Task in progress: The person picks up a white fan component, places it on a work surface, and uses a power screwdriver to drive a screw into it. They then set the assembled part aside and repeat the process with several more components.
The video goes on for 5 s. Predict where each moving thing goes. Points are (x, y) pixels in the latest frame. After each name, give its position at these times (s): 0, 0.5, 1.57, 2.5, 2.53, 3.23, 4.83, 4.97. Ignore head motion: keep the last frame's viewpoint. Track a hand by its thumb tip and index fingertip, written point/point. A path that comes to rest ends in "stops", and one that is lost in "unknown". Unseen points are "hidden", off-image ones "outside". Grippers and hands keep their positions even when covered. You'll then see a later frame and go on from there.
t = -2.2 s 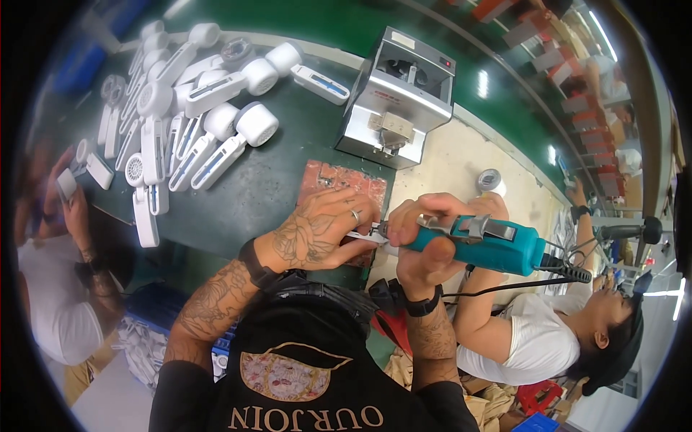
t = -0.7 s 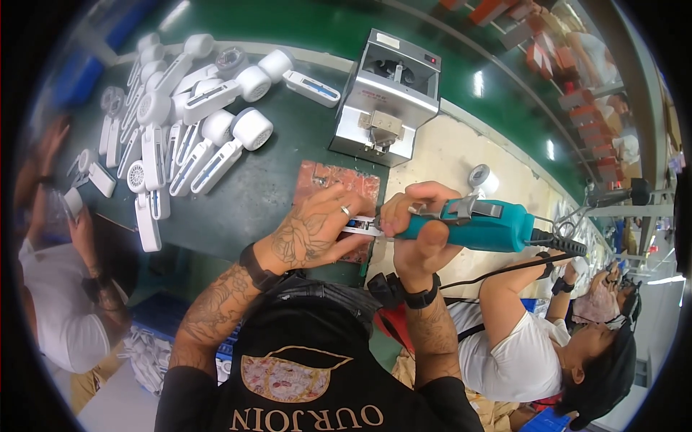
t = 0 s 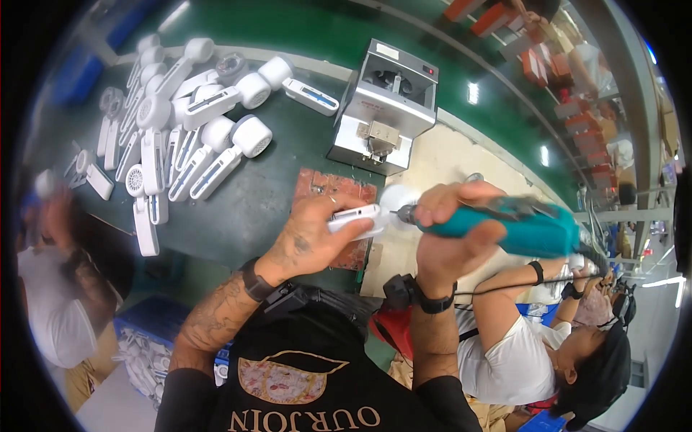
teal power screwdriver: (497, 225) (420, 231) (500, 251) (459, 164) (465, 175) (445, 197) (451, 231) (454, 230)
white handheld fan: (370, 215) (354, 188) (376, 234) (368, 223) stops
left hand: (364, 228)/(364, 214) (328, 221)/(334, 188) (369, 246)/(373, 229) (360, 234)/(363, 204) (361, 235)/(364, 206) (362, 238)/(365, 206) (360, 228)/(364, 202) (361, 231)/(365, 205)
right hand: (503, 239)/(461, 186) (348, 239)/(382, 207) (518, 263)/(492, 214) (450, 163)/(418, 143) (452, 174)/(420, 149) (422, 202)/(406, 188) (427, 233)/(411, 213) (429, 234)/(414, 212)

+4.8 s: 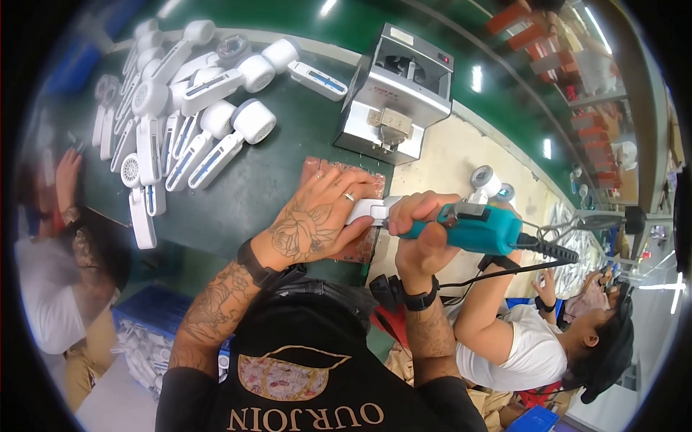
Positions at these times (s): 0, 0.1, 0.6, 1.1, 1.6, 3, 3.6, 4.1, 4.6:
teal power screwdriver: (465, 228) (467, 226) (489, 297) (476, 293) (476, 306) (481, 123) (472, 172) (458, 178) (476, 120)
white handheld fan: (374, 211) (376, 214) (381, 232) (82, 156) stops
white handheld fan: (481, 189) (481, 189) (481, 189) (481, 189) (481, 189) (380, 204) stops
left hand: (367, 220)/(372, 193) (367, 223)/(372, 196) (362, 249)/(370, 223) (101, 158)/(98, 154) (209, 122)/(204, 102) (368, 214)/(378, 187) stops
right hand: (441, 231)/(423, 207) (443, 231)/(425, 206) (489, 322)/(465, 268) (477, 311)/(452, 266) (458, 324)/(444, 277) (460, 115)/(439, 99) (449, 172)/(426, 146) (434, 174)/(417, 168) (447, 105)/(430, 100)

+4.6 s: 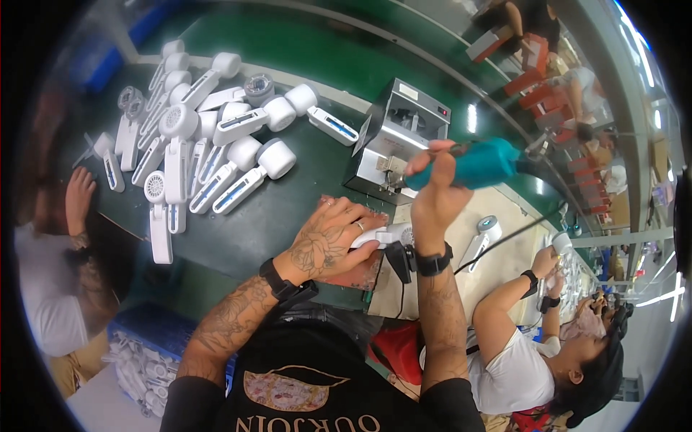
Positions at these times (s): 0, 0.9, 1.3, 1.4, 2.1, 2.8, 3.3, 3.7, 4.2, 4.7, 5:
teal power screwdriver: (467, 166) (456, 156) (474, 186) (473, 201) (464, 230) (459, 236) (463, 250) (455, 247) (480, 289) (477, 313) (460, 326)
white handheld fan: (383, 235) (379, 236) (381, 235) (380, 236) (381, 246) (372, 242) (382, 244) (378, 242) (373, 265) (129, 175) (137, 191)
left hand: (374, 245)/(382, 220) (373, 244)/(384, 220) (373, 242)/(381, 218) (375, 240)/(382, 218) (371, 238)/(380, 223) (371, 242)/(379, 225) (372, 244)/(381, 226) (370, 243)/(379, 223) (359, 270)/(368, 253) (139, 198)/(122, 188) (277, 157)/(271, 128)
right hand: (445, 155)/(430, 149) (435, 144)/(425, 146) (461, 177)/(436, 167) (466, 197)/(435, 178) (465, 239)/(432, 204) (452, 249)/(424, 209) (452, 257)/(431, 225) (436, 250)/(421, 233) (496, 299)/(464, 267) (464, 322)/(449, 291) (441, 339)/(432, 302)

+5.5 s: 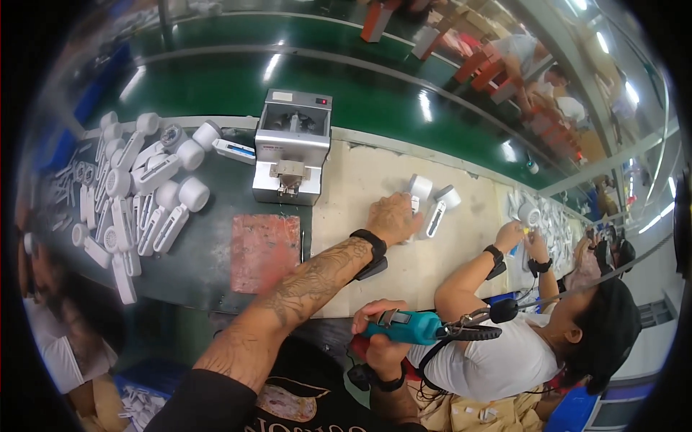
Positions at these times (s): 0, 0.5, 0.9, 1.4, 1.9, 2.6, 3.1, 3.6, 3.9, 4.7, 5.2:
teal power screwdriver: (403, 326) (410, 271) (330, 140) (339, 177) (335, 192) (329, 139) (345, 207) (340, 215) (358, 219) (373, 293) (401, 325)
white handheld fan: (414, 202) (326, 242) (299, 245) (301, 240) (298, 242) (297, 240) (298, 238) (294, 240) (309, 241) (149, 243) (92, 241)
left hand: (420, 217)/(404, 205) (317, 253)/(316, 239) (293, 259)/(292, 229) (294, 254)/(293, 223) (295, 256)/(293, 224) (291, 252)/(292, 222) (288, 247)/(292, 221) (289, 250)/(293, 222) (296, 256)/(299, 230) (90, 237)/(83, 228) (443, 207)/(428, 189)
right hand: (373, 341)/(372, 306) (399, 285)/(374, 250) (305, 139)/(304, 137) (308, 176)/(307, 171) (307, 195)/(309, 195) (300, 137)/(301, 138) (317, 210)/(316, 197) (313, 221)/(314, 216) (348, 218)/(334, 212) (343, 308)/(339, 276) (362, 333)/(370, 304)

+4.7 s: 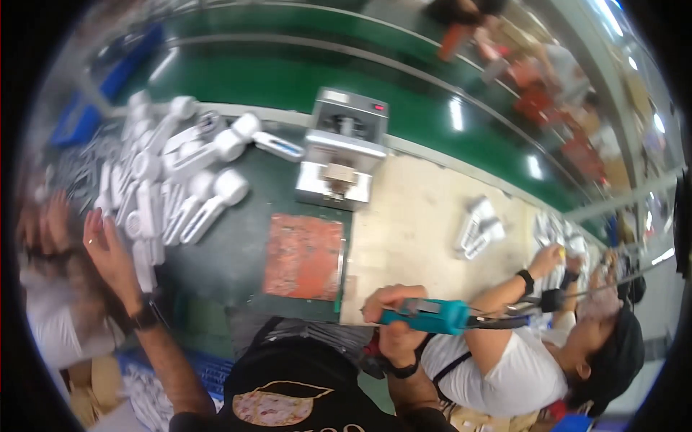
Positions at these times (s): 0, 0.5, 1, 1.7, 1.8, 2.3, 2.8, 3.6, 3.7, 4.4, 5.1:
teal power screwdriver: (424, 315) (441, 347) (474, 295) (422, 170) (402, 159) (413, 213) (407, 221) (405, 179) (412, 189) (410, 242) (448, 322)
white handheld fan: (184, 229) (118, 217) stops
white handheld fan: (472, 224) (483, 221) (447, 255) (343, 256) (335, 254) (335, 251) (331, 249) (326, 251) (327, 250) (330, 250) (165, 206)
left hand: (117, 216)/(110, 204) (485, 231)/(474, 210) (429, 258)/(432, 244) (344, 268)/(346, 237) (345, 268)/(346, 238) (342, 262)/(345, 231) (344, 261)/(345, 232) (336, 257)/(331, 213) (336, 257)/(332, 213) (339, 259)/(343, 234) (190, 230)/(178, 212)
right hand: (395, 328)/(391, 293) (405, 351)/(414, 323) (453, 290)/(454, 275) (392, 162)/(383, 152) (375, 149)/(371, 150) (390, 204)/(377, 196) (376, 218)/(372, 219) (375, 166)/(369, 171) (380, 178)/(373, 180) (381, 241)/(377, 233) (452, 334)/(422, 298)

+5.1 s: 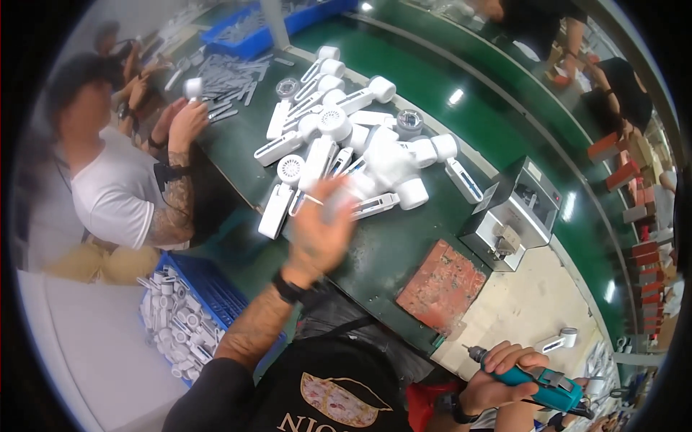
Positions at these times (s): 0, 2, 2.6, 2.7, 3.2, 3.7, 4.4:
teal power screwdriver: (535, 383) (548, 335) (541, 332) (542, 331) (544, 330) (542, 332) (559, 244)
white handheld fan: (365, 178) (285, 128) stops
white handheld fan: (558, 342) (471, 317) (468, 317) (469, 317) (466, 320) (467, 315) (477, 293)
left hand: (353, 207)/(348, 184) (463, 322)/(471, 305) (460, 323)/(465, 306) (460, 323)/(462, 307) (459, 324)/(457, 308) (460, 323)/(469, 306) (464, 305)/(482, 279)
right hand: (537, 392)/(524, 359) (543, 344)/(532, 297) (529, 335)/(525, 292) (528, 335)/(526, 290) (531, 334)/(524, 290) (525, 339)/(523, 293) (547, 230)/(537, 225)

